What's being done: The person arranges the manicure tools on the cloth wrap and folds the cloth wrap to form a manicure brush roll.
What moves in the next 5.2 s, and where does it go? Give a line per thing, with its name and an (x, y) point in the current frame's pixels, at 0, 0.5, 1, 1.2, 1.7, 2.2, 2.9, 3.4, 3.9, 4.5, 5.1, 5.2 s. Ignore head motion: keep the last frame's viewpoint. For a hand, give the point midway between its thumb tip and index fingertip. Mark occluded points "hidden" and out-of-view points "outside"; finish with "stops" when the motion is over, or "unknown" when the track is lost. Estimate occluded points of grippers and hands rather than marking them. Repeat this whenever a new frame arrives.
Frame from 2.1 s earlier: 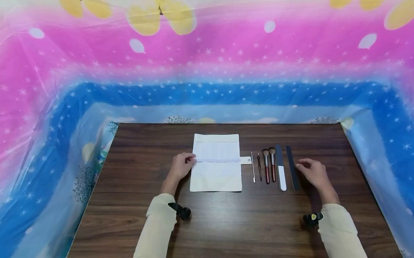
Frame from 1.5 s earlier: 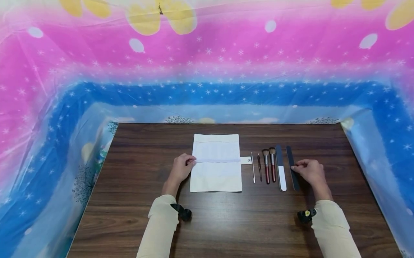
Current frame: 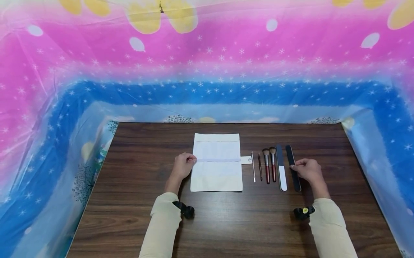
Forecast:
black nail file: (293, 168) (289, 156) (268, 151) (261, 150) (249, 150) (242, 146) (222, 148) (212, 143) (205, 137) (205, 140) (202, 145) (202, 146)
right hand: (285, 165) (281, 153) (262, 147) (256, 147) (245, 146) (238, 143) (218, 145) (208, 141) (202, 135) (201, 139) (199, 144) (199, 145)

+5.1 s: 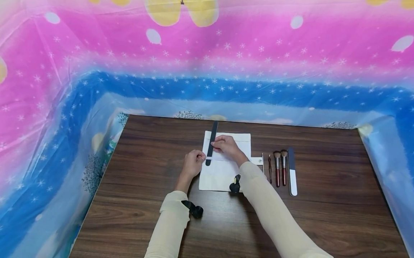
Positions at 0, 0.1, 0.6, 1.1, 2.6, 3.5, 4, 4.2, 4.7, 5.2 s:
black nail file: (212, 143) (212, 144) (212, 144) (210, 148) (209, 155) (209, 158) stops
left hand: (202, 155) (202, 155) (201, 156) (201, 155) (201, 155) (201, 155) (202, 155) (202, 155) (208, 154) (213, 159)
right hand: (209, 142) (209, 143) (208, 141) (208, 144) (207, 146) (207, 146) (207, 151) (206, 151) (208, 149) (236, 140)

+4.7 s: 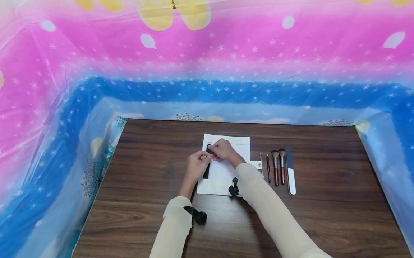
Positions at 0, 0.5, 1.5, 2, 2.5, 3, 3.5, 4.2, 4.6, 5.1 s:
grey and white nail buffer: (290, 171) (290, 171) (290, 171) (291, 170) (291, 170) (293, 171) (290, 164) (272, 154) (262, 154) (249, 150)
right hand: (206, 150) (233, 141) (283, 162) (283, 162) (283, 161) (284, 160) (281, 154) (265, 143) (256, 143) (244, 140)

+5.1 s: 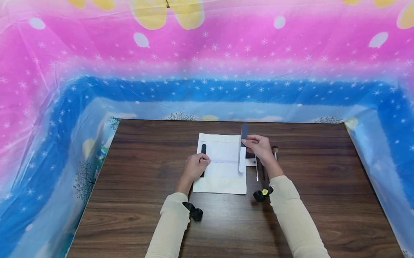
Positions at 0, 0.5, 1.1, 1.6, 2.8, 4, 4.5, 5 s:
grey and white nail buffer: (243, 148) (229, 144) (223, 139) (221, 140) (217, 148) (213, 155) stops
right hand: (239, 138) (226, 135) (221, 131) (219, 132) (214, 142) (212, 140) (211, 137) (211, 143)

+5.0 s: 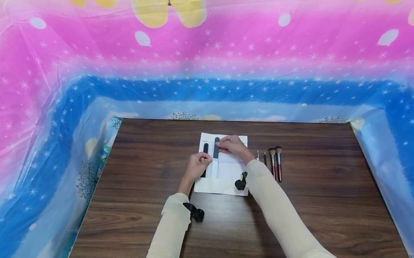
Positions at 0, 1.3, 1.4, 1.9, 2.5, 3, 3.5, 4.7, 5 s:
red-handled brush: (279, 163) (279, 163) (279, 163) (279, 163) (279, 163) (279, 163) (280, 164) (280, 151) (256, 143)
left hand: (207, 158) (207, 158) (207, 158) (208, 159) (209, 157) (218, 158) stops
right hand: (213, 143) (213, 150) (213, 150) (221, 145) (256, 138) (276, 150) (274, 159) (272, 147) (250, 140)

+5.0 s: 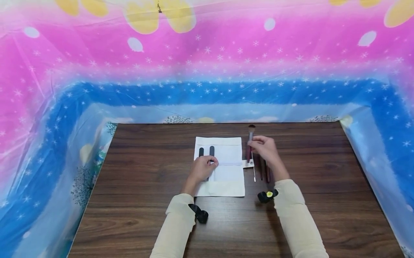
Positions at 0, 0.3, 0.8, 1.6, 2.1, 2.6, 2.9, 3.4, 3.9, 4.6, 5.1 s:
red-handled brush: (250, 143) (226, 145) (220, 147) (219, 154) (220, 153) (219, 163) stops
right hand: (244, 141) (222, 142) (216, 143) (216, 149) (215, 145) (216, 156) (216, 159) (216, 160) (222, 155) (233, 148) (274, 148)

